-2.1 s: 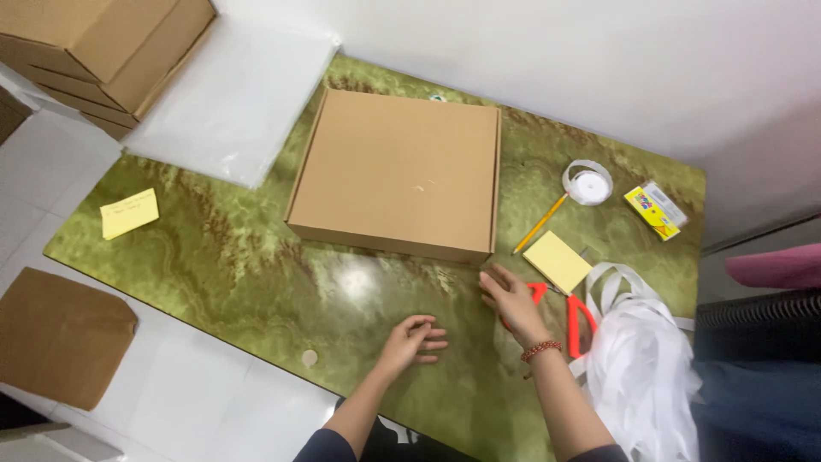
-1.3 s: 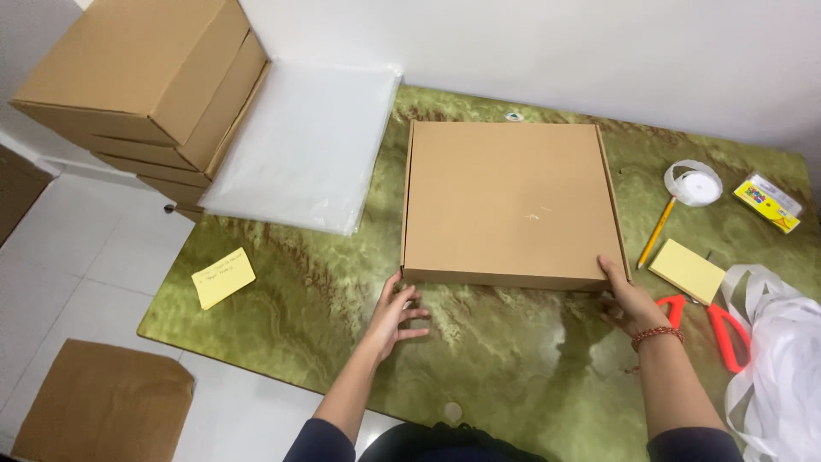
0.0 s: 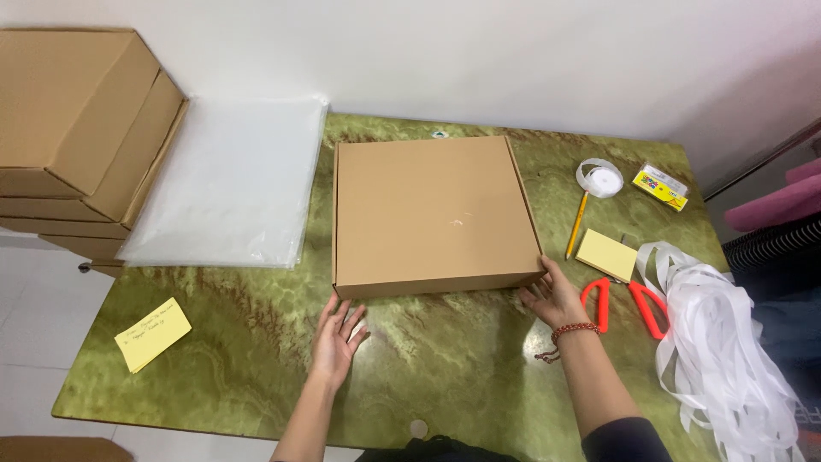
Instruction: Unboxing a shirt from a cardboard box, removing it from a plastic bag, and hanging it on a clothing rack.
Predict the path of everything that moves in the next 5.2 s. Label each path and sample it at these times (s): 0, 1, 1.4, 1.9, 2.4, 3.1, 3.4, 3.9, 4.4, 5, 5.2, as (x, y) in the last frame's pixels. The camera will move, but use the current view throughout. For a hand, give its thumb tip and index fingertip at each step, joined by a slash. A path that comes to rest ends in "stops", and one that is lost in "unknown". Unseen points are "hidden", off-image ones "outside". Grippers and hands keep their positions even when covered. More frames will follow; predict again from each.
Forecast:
brown cardboard box with hinged lid: (432, 216) (448, 211) (448, 211) (442, 212) (447, 216) (447, 231) (428, 269) (433, 232) (434, 237) (450, 201) (450, 189)
left hand: (341, 314)/(335, 294) (355, 291)/(345, 277) (349, 284)/(344, 274) (331, 240)/(321, 245) (368, 266)/(337, 257) (308, 266)/(343, 268) (328, 255)/(354, 262) (367, 244)/(365, 273) (371, 247)/(373, 258) (424, 91)/(415, 97) (427, 22)/(409, 56)
right hand: (542, 257)/(537, 264) (547, 267)/(535, 276) (544, 264)/(531, 284) (529, 278)/(528, 282) (550, 268)/(540, 276) (496, 291)/(491, 288) (520, 287)/(506, 286) (527, 246)/(511, 253) (554, 248)/(535, 249) (527, 251)/(537, 231) (526, 251)/(536, 230)

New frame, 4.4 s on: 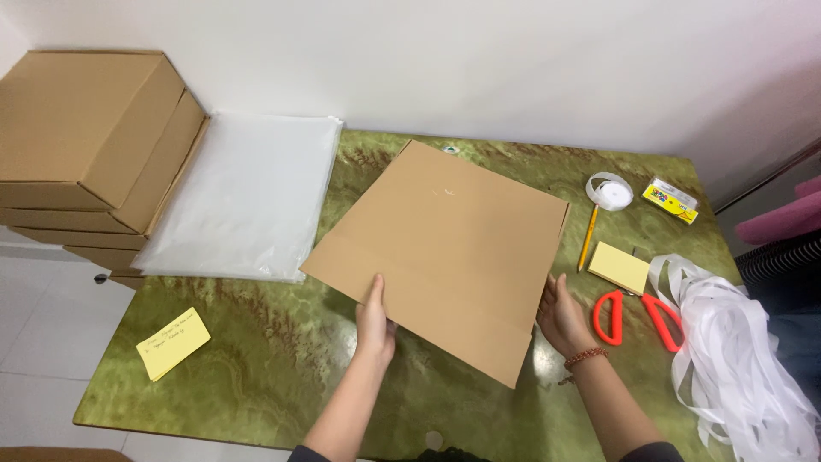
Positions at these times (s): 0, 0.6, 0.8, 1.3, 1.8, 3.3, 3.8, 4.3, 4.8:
brown cardboard box with hinged lid: (443, 257) (459, 222) (459, 211) (454, 197) (442, 204) stops
clear plastic zip bag: hidden (441, 264) (441, 264) (439, 262) (436, 265) (437, 283) (429, 283) (443, 284) (438, 289)
gray XFL sweatshirt: hidden (437, 254) (437, 254) (435, 265) (431, 264) (431, 273) stops
left hand: (382, 269)/(384, 278) (437, 121)/(427, 125) (440, 59)/(421, 86) (416, 214)/(412, 206) (394, 291)/(371, 248) (362, 222)/(358, 208) (362, 257)/(358, 239) (368, 280)/(367, 249) (361, 260)/(359, 249)
right hand: (564, 269)/(544, 269) (535, 270)/(545, 251) (535, 271)/(544, 250) (538, 270)/(554, 251) (512, 279)/(516, 248) (545, 222)/(532, 220) (446, 249)/(441, 240) (398, 283)/(402, 253) (403, 252)/(404, 249)

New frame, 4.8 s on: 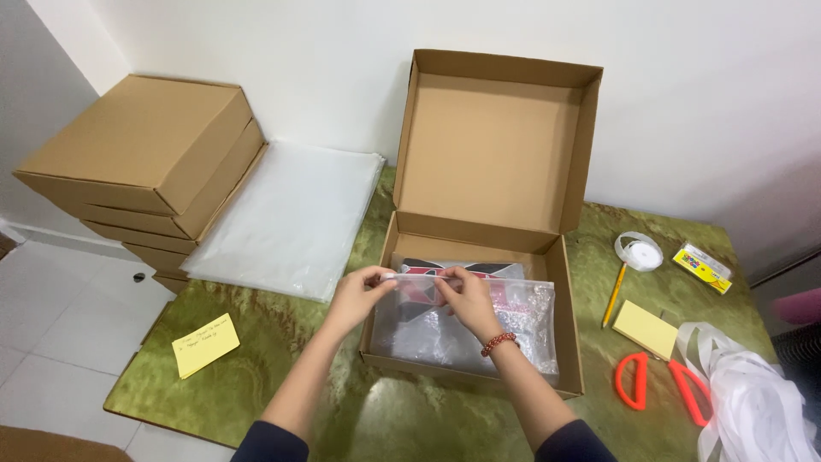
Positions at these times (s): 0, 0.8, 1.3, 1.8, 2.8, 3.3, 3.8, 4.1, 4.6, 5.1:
clear plastic zip bag: (468, 321) (477, 320) (452, 314) (477, 321) (475, 352) (464, 382) (448, 360) (474, 370) outside outside
gray XFL sweatshirt: (459, 312) (459, 312) (459, 312) (459, 312) (459, 312) (459, 312) (453, 306) (469, 317) (436, 381) (448, 407)
left hand: (396, 285)/(395, 274) (392, 293)/(398, 287) (362, 282)/(361, 282) (422, 284)/(428, 265) (512, 429)/(518, 421) (396, 423)/(393, 421) (407, 358)/(410, 359) (440, 344)/(443, 348) outside outside
right hand: (436, 283)/(436, 279) (400, 288)/(406, 288) (502, 304)/(511, 303) (593, 332)/(590, 333) (566, 452)/(562, 440) outside (487, 430)/(480, 412) (486, 434)/(484, 410) outside/(470, 453) outside

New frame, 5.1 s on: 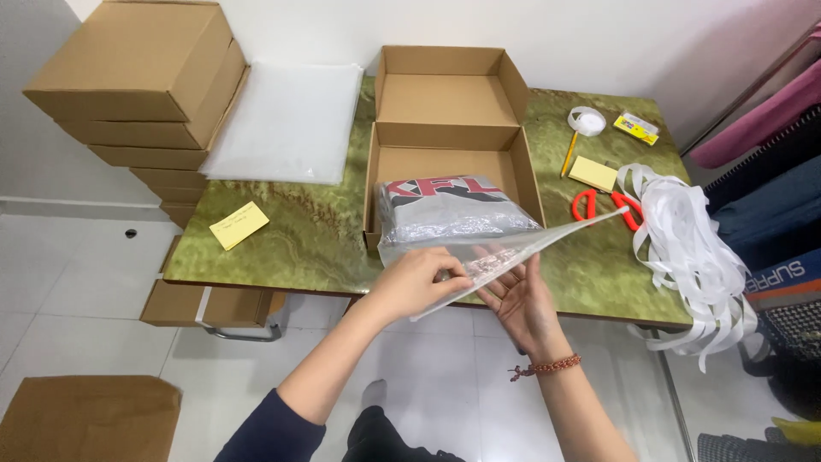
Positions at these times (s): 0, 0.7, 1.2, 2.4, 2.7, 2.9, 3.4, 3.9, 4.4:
clear plastic zip bag: (464, 234) (456, 224) (463, 230) (483, 259) (479, 259) (487, 251) (509, 235) (506, 234) (465, 233)
gray XFL sweatshirt: (452, 210) (445, 210) (453, 213) (454, 215) (458, 211) (453, 211) (470, 196) (440, 231) (402, 236)
left hand: (465, 282)/(463, 283) (486, 260)/(483, 258) (489, 260)/(483, 260) (452, 256)/(451, 260) (372, 235)/(376, 243) (357, 238)/(362, 243) (326, 195)/(334, 196) (351, 138)/(358, 144) (319, 154)/(327, 168)
right hand: (541, 248)/(493, 250) (502, 255)/(490, 242) (498, 259)/(489, 259) (461, 213)/(474, 243) (471, 198)/(487, 231) (454, 170)/(472, 209) (468, 177)/(467, 184) (490, 221)/(486, 218) (408, 183)/(422, 175)

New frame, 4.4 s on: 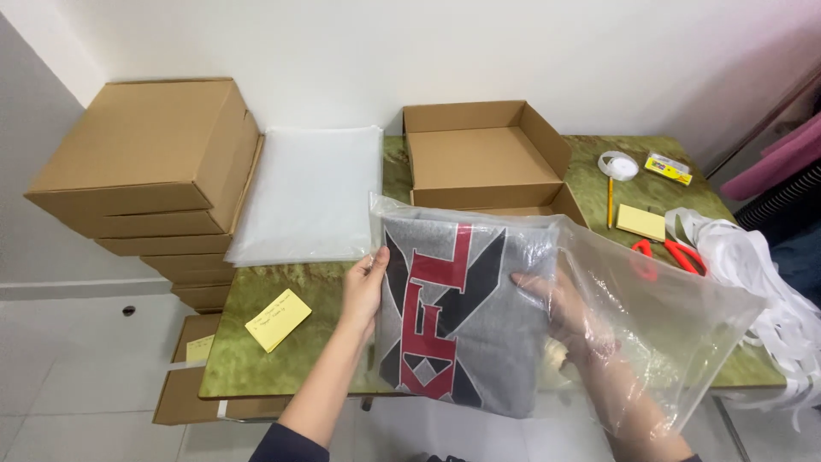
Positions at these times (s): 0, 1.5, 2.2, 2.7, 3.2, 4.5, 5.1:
clear plastic zip bag: (552, 314) (425, 262) (401, 279) (432, 271) stops
gray XFL sweatshirt: (464, 312) (591, 268) (643, 271) (733, 357) outside outside outside
left hand: (386, 245)/(393, 257) (292, 232)/(307, 237) (309, 243)/(270, 238) (502, 249)/(504, 248) (737, 356)/(734, 350) outside outside
right hand: (506, 278)/(509, 262) (664, 257)/(671, 250) (729, 270)/(720, 257) outside outside outside outside

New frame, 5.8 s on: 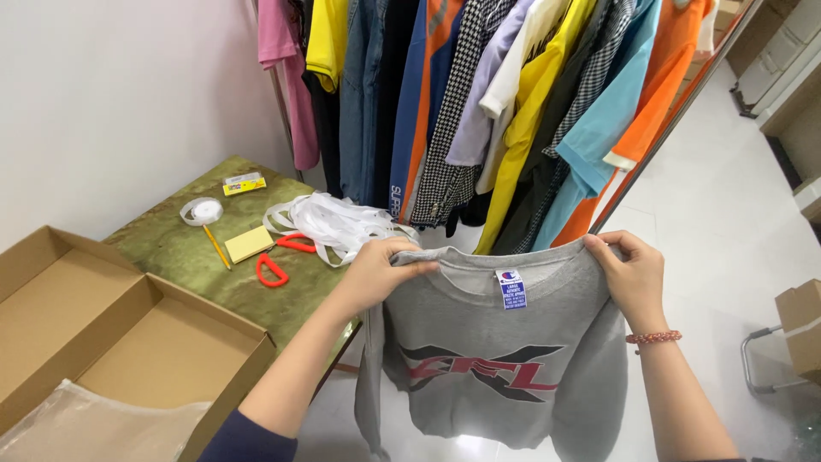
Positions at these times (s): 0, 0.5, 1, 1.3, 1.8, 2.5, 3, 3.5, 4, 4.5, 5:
gray XFL sweatshirt: (490, 353) (500, 270) (470, 191) (462, 161) (471, 156) (462, 145) (464, 152) (485, 166) (494, 223) (478, 224) (480, 227)
white wire hanger: hidden hidden outside outside outside outside outside (552, 37) (548, 144) (568, 159) (601, 163)
left hand: (438, 267)/(433, 263) (468, 183)/(468, 199) (479, 128)/(482, 144) (480, 112)/(463, 135) (476, 100)/(451, 124) (466, 103)/(441, 122) (469, 105)/(445, 125) (502, 92)/(512, 106) (534, 173)/(527, 187) (529, 176)/(526, 187) (521, 172)/(487, 176)
right hand: (584, 236)/(589, 239) (556, 176)/(558, 176) (547, 108)/(546, 112) (570, 15)/(558, 14) (495, 24)/(495, 23) (497, 25)/(520, 28) outside/(537, 1) (559, 133)/(553, 134) (609, 160)/(589, 158) (612, 160)/(590, 168) (633, 177)/(620, 188)

